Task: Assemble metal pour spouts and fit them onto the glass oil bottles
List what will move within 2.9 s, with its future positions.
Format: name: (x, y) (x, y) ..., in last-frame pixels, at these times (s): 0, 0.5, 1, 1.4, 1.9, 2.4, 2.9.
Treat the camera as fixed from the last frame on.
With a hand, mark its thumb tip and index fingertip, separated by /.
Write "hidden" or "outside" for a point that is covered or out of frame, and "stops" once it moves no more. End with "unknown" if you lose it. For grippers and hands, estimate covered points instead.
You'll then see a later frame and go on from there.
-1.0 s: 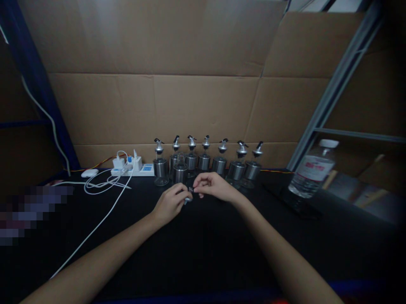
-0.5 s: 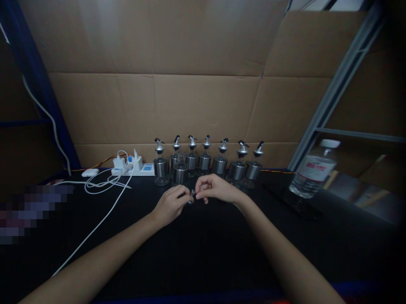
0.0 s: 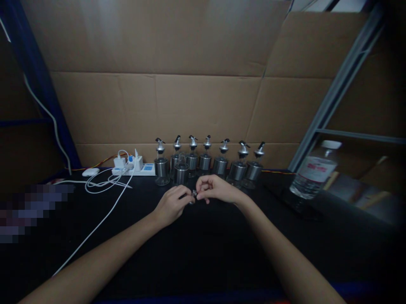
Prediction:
metal pour spout: (193, 197) (193, 197) (190, 196) (186, 195) stops
small black spout cap: hidden hidden hidden hidden (205, 185) (202, 190) (189, 186)
left hand: (188, 199)/(195, 202) (187, 198)/(193, 201) (184, 197)/(192, 194) (191, 199)/(189, 194) (192, 198)/(192, 192) (189, 194)/(192, 189) (187, 192)/(188, 185)
right hand: (198, 198)/(197, 192) (199, 201)/(192, 194) (195, 200)/(196, 193) (188, 197)/(192, 193) (207, 183)/(205, 184) (206, 190)/(202, 190) (191, 189)/(193, 187)

